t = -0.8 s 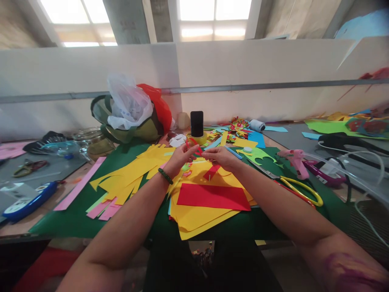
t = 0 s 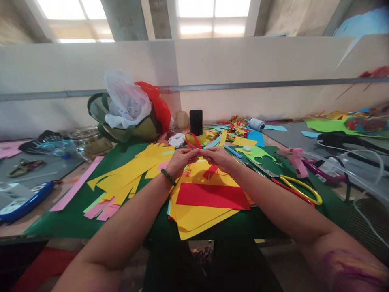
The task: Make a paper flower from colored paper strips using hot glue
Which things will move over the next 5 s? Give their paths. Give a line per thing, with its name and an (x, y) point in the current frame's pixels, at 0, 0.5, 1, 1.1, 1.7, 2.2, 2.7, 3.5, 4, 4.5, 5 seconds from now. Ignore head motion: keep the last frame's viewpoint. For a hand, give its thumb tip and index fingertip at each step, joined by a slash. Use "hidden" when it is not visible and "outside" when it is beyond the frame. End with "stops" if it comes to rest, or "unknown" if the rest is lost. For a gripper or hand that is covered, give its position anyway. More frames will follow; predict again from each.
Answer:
thin red paper strip: (194, 142) (194, 142) (206, 154) (209, 155) (207, 158) (208, 159) (216, 166) stops
red rectangular paper sheet: (213, 196) (213, 196) (213, 196) (213, 196) (213, 196) (213, 196) (211, 195) (210, 192) (205, 193) stops
left hand: (203, 150)/(200, 153) (203, 149)/(199, 154) (211, 167)/(202, 167) (212, 169)/(204, 169) (207, 169)/(201, 170) (206, 162)/(200, 161) (199, 176)/(199, 174) (192, 201)/(196, 202) (191, 205)/(190, 213) (190, 205)/(184, 215) (189, 205)/(181, 216)
right hand: (197, 151)/(201, 155) (196, 153)/(200, 157) (205, 140)/(206, 145) (206, 140)/(204, 143) (206, 148)/(207, 147) (209, 142)/(209, 146) (230, 208)/(226, 194) (232, 192)/(226, 197) (225, 193)/(230, 199) (227, 195)/(232, 197) (227, 196)/(234, 198)

